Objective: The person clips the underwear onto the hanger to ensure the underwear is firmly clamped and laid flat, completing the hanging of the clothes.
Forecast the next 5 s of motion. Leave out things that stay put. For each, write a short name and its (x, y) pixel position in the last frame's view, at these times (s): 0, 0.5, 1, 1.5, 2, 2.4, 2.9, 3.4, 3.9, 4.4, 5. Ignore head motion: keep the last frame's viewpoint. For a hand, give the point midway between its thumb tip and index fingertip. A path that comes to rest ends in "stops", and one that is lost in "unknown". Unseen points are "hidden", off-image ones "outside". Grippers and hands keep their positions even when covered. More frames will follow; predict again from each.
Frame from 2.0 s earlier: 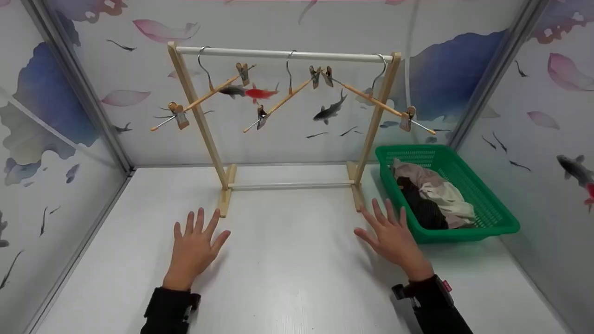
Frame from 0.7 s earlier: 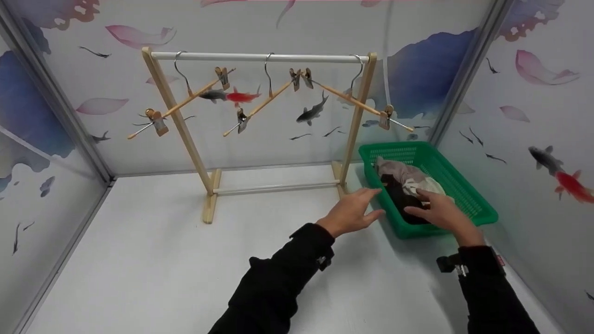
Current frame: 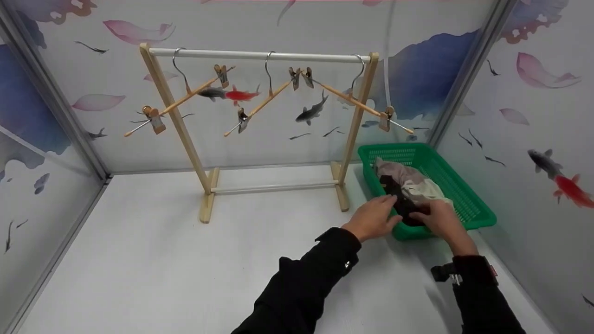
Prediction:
black striped underwear: (402, 203) (405, 195) (368, 190) (327, 200) (289, 228) (289, 231) (291, 234) (291, 235) (292, 239) (294, 240) (297, 220)
left hand: (402, 207) (392, 184) (358, 183) (297, 190) (260, 247) (261, 253) (268, 205) (276, 207) (287, 209) (290, 213) (274, 187)
right hand: (413, 210) (415, 176) (381, 166) (342, 177) (304, 225) (303, 240) (330, 201) (335, 217) (329, 230) (332, 235) (340, 201)

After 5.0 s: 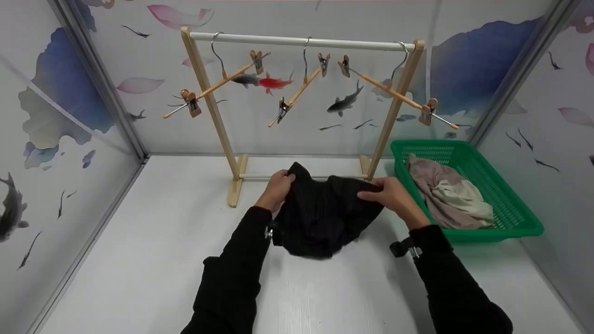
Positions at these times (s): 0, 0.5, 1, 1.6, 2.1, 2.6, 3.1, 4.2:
black striped underwear: (323, 212) (327, 206) (325, 193) (313, 223) (308, 236) (308, 237) (309, 236) (316, 233)
left hand: (301, 177) (292, 177) (272, 159) (262, 181) (258, 203) (259, 202) (275, 207) (290, 236)
right hand: (368, 197) (372, 167) (385, 158) (376, 179) (360, 199) (359, 203) (358, 199) (339, 233)

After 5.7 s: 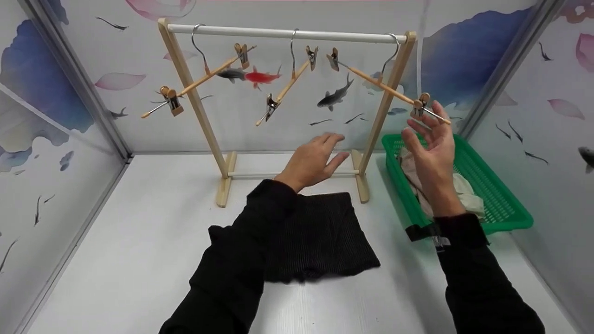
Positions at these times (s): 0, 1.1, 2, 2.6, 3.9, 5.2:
wooden clip hanger: (381, 85) (379, 81) (370, 103) (346, 129) (304, 187) (303, 188)
left hand: (351, 148) (389, 93) (379, 115) (349, 140) (265, 187) (267, 192)
right hand: (422, 118) (419, 116) (414, 143) (403, 151) (345, 181) (340, 192)

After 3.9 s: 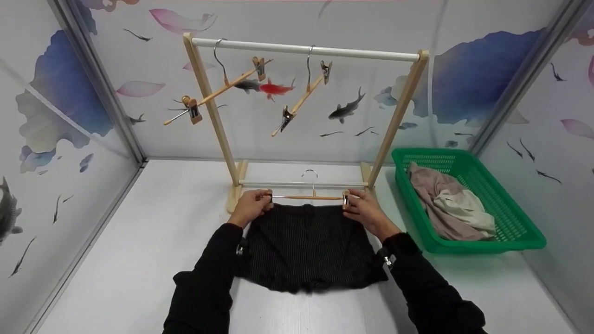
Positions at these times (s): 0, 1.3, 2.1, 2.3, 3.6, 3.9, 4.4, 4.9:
left hand: (275, 195) (276, 201) (273, 201) (272, 202) (268, 210) (270, 208) (269, 206) (275, 203)
right hand: (354, 193) (349, 204) (348, 215) (348, 215) (276, 199) (276, 197) (277, 196) (274, 190)

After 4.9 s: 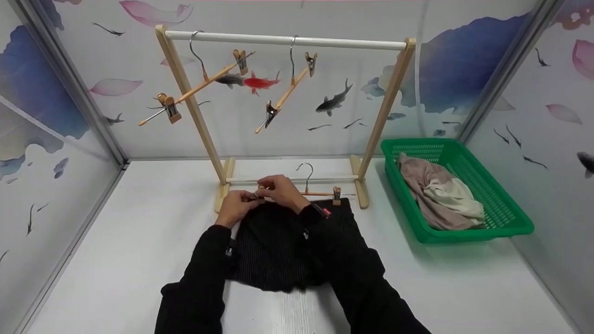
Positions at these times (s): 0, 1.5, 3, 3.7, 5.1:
left hand: (265, 201) (261, 201) (259, 196) (256, 196) (326, 193)
right hand: (263, 187) (264, 190) (256, 192) (266, 193) (344, 201)

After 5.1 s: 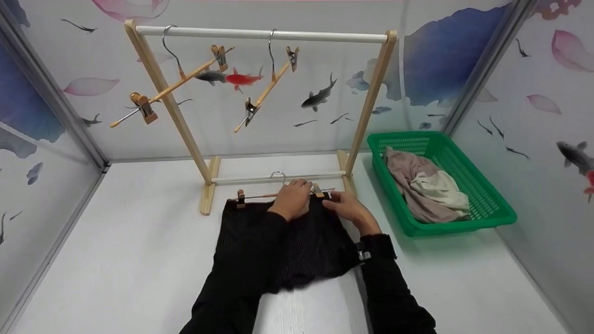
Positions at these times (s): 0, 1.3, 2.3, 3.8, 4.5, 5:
left hand: (314, 189) (313, 194) (318, 189) (318, 178) stops
right hand: (331, 197) (323, 204) (319, 199) (321, 195) stops

